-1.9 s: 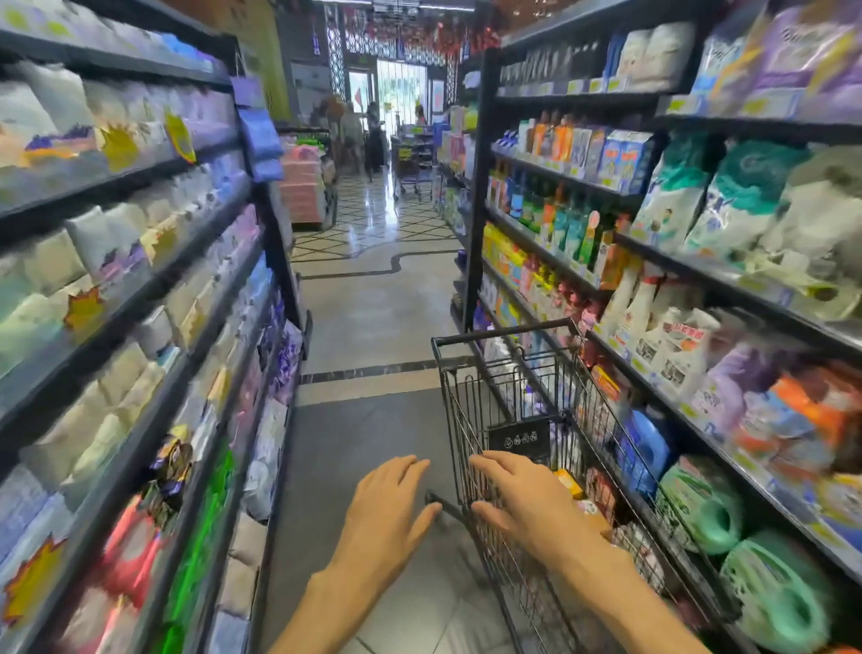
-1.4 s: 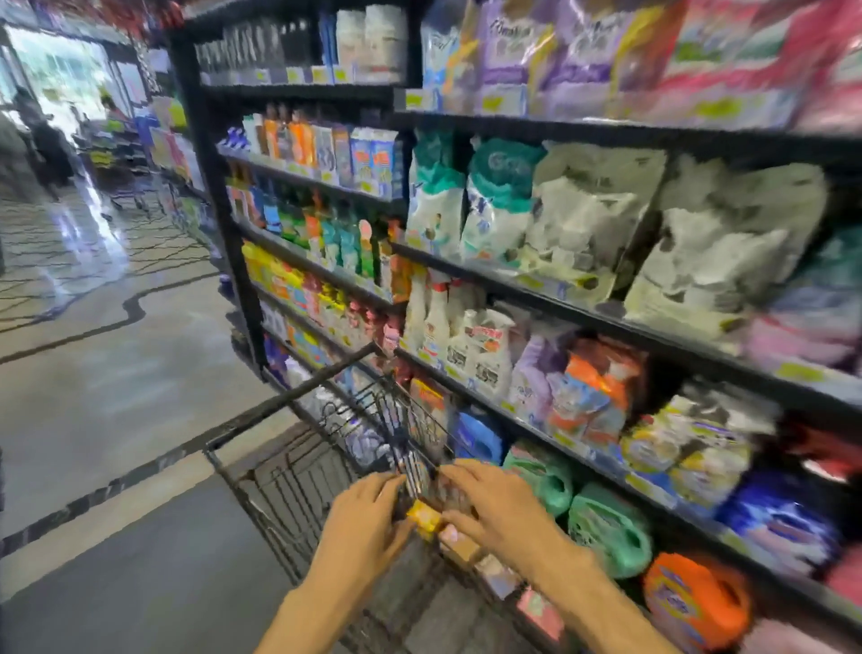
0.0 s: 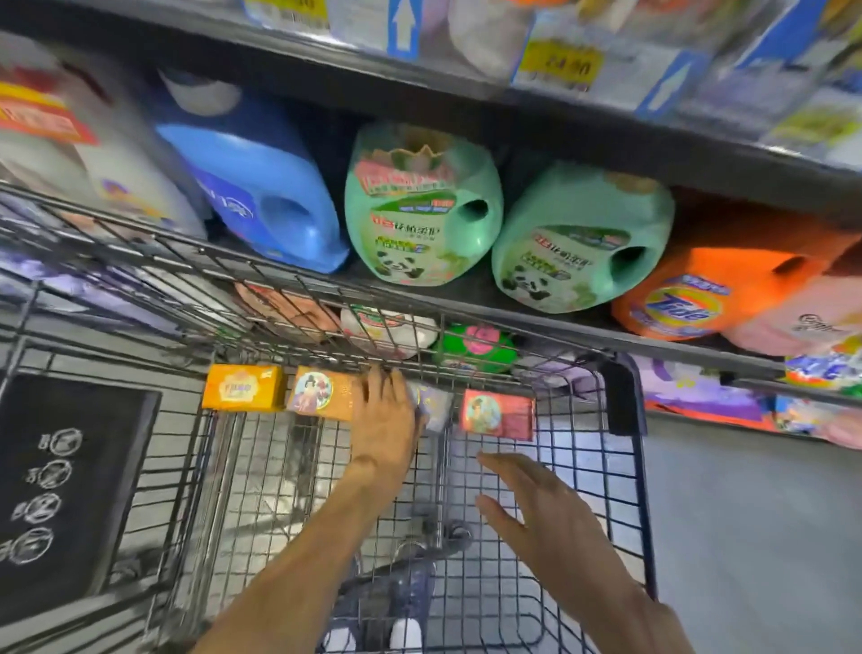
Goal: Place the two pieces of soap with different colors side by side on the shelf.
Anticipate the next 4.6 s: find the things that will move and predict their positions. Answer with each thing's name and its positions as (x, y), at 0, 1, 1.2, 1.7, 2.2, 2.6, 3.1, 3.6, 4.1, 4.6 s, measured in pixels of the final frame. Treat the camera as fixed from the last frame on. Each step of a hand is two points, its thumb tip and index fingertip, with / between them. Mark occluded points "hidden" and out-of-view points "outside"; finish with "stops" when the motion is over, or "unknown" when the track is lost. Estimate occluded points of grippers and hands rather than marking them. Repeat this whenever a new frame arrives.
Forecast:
blue-gray soap box: (431, 406) (423, 447) (410, 452) (380, 465) (554, 624) hidden hidden hidden hidden hidden
pink soap box: (497, 414) (482, 422) (481, 431) (471, 458) (721, 550) hidden hidden hidden hidden hidden
left hand: (424, 404)/(391, 366) (406, 456)/(391, 424) (392, 470)/(378, 443) (365, 481)/(342, 441) (455, 627)/(442, 495) unknown
right hand: (479, 494)/(474, 453) (510, 422)/(514, 414) (478, 420)/(470, 416) (486, 473)/(491, 458) (839, 646)/(850, 572) unknown

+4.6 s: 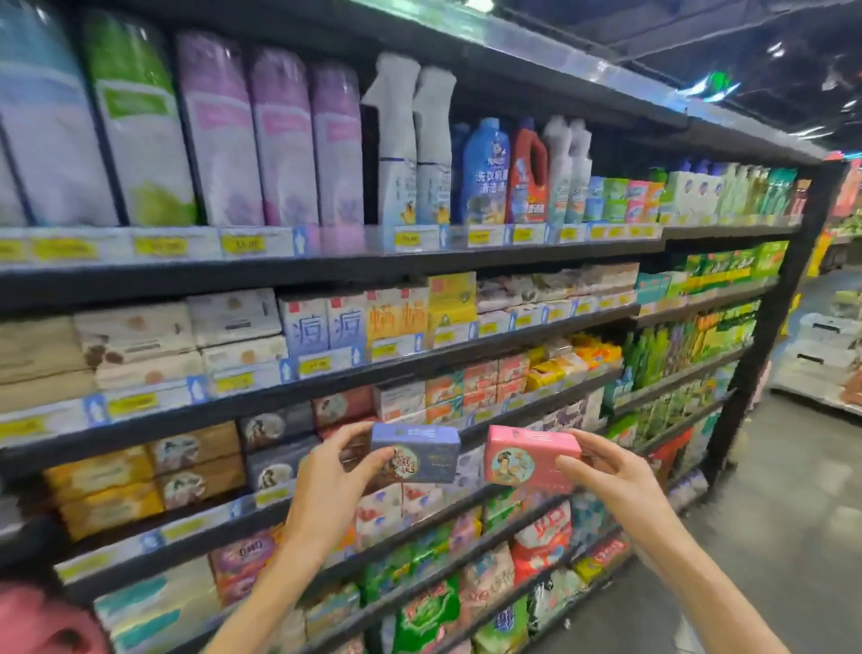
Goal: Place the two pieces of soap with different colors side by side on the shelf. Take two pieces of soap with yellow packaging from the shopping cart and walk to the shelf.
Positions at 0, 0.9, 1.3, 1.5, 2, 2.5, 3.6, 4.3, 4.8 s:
blue-gray soap box: (415, 453) (287, 440) (291, 433) (289, 435) (289, 433) (289, 432) (291, 431) hidden hidden
pink soap box: (531, 458) (377, 417) (377, 414) (370, 416) (358, 413) (356, 415) (357, 409) hidden hidden
left hand: (389, 450)/(383, 426) (265, 436)/(240, 431) (269, 429)/(253, 433) (266, 436)/(249, 435) (267, 438)/(246, 435) (265, 436)/(247, 431) (247, 474)/(227, 456) unknown
right hand: (560, 462)/(562, 432) (397, 411)/(395, 390) (395, 408)/(397, 385) (387, 408)/(390, 388) (377, 405)/(380, 388) (380, 411)/(380, 394) (342, 452)/(337, 438) outside unknown

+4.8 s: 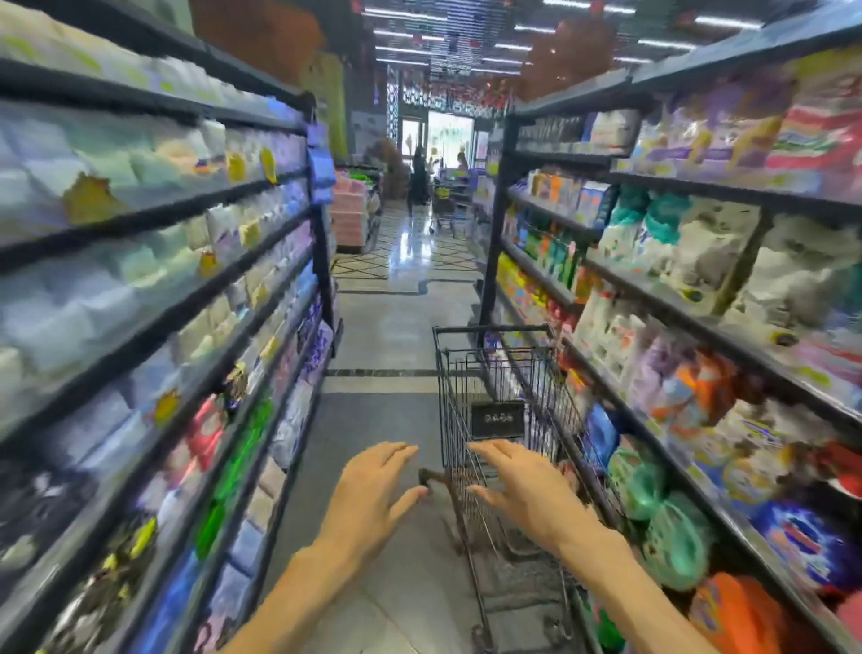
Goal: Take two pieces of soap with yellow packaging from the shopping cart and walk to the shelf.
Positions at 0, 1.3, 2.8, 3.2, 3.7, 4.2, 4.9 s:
yellow soap box: (532, 459) (532, 459) (532, 459) (535, 459) (536, 448) (534, 433) (560, 395)
orange-tan soap box with lady picture: (547, 484) (547, 484) (547, 484) (547, 484) (550, 483) (547, 481) (567, 437)
left hand: (425, 486)/(413, 455) (508, 330)/(516, 324) (533, 465)/(540, 456) (534, 462)/(539, 453) (530, 449)/(537, 444) (532, 433)/(532, 433) (555, 395)/(563, 396)
right hand: (471, 485)/(467, 439) (525, 333)/(538, 326) (539, 454)/(543, 469) (545, 466)/(554, 473) (552, 477)/(563, 494) (545, 480)/(551, 481) (557, 443)/(563, 429)

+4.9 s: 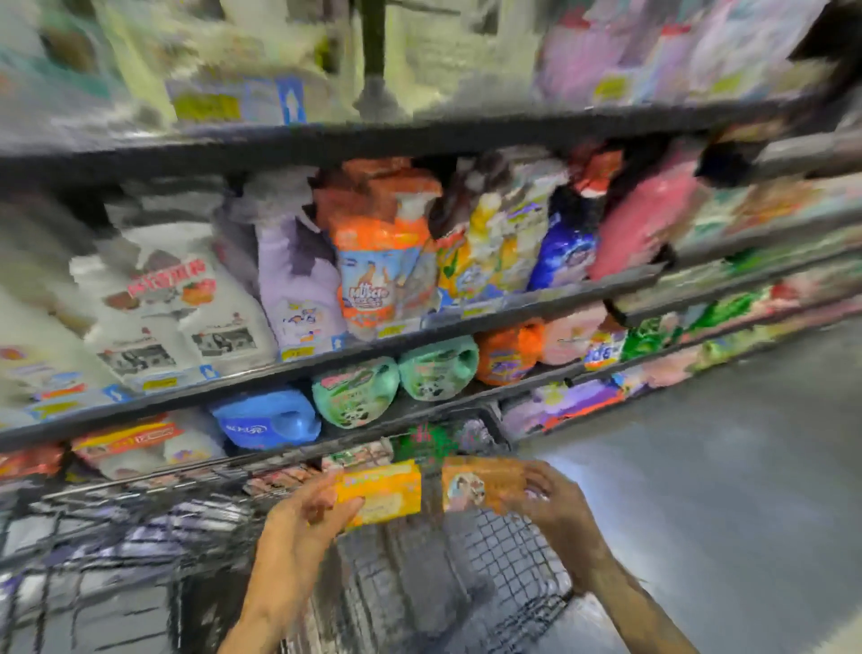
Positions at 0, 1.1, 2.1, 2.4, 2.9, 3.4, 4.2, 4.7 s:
yellow soap box: (379, 494) outside outside outside (835, 102) (788, 121) (767, 123) (757, 125)
orange-tan soap box with lady picture: (482, 485) outside outside (854, 119) (831, 125) (811, 132) (810, 120) (793, 123)
left hand: (363, 507)/(350, 484) outside outside (857, 99)/(861, 76) (821, 111)/(809, 90) (773, 146)/(776, 117) (779, 153)/(763, 121) (767, 166)/(761, 127)
right hand: (509, 507)/(500, 493) outside outside outside outside (861, 124)/(848, 105) (851, 111)/(850, 93) (837, 114)/(834, 97)

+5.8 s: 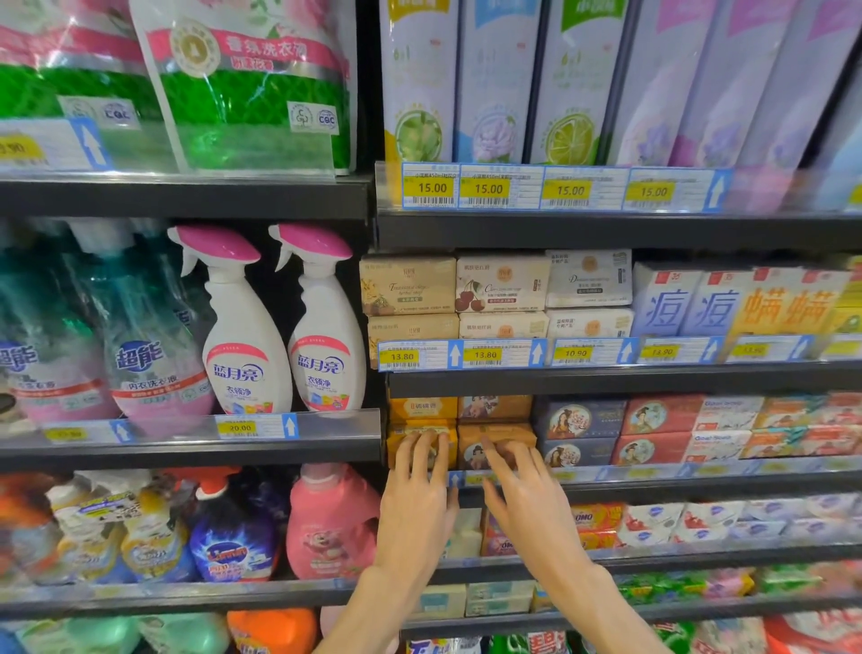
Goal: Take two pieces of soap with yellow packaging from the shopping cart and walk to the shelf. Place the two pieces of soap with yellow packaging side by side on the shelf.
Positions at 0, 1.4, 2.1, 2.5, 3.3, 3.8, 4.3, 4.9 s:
right hand: (488, 482)/(487, 440) outside outside outside outside outside outside outside

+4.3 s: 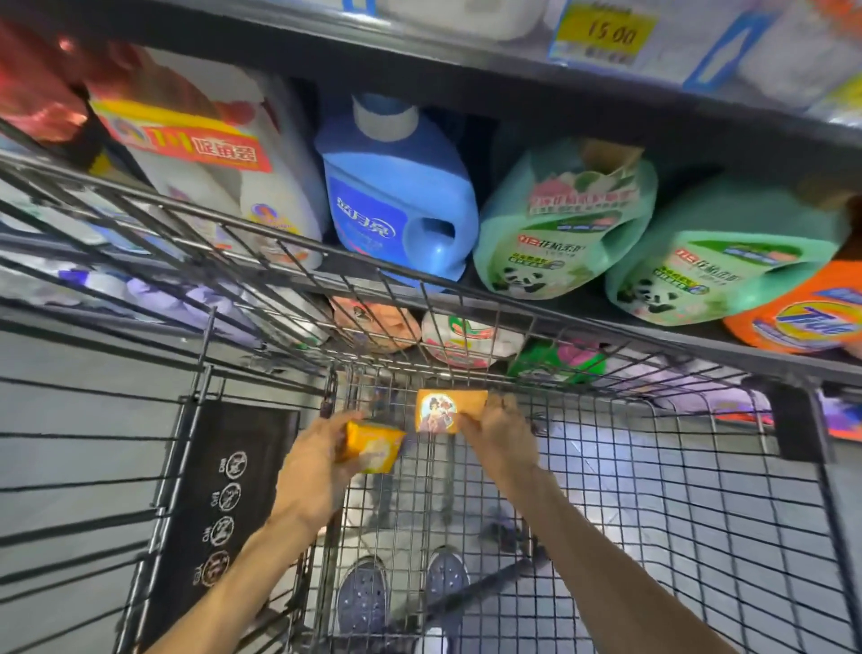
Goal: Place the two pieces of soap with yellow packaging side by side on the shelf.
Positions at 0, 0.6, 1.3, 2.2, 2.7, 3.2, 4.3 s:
yellow soap box: (372, 446) (366, 453) (497, 539) hidden hidden hidden hidden
orange-tan soap box with lady picture: (451, 411) (438, 428) (772, 590) hidden hidden hidden hidden
left hand: (372, 461)/(366, 415) (361, 469)/(350, 437) (459, 642)/(415, 491) unknown
right hand: (461, 412)/(487, 405) (450, 438)/(476, 412) (825, 636)/(860, 520) unknown

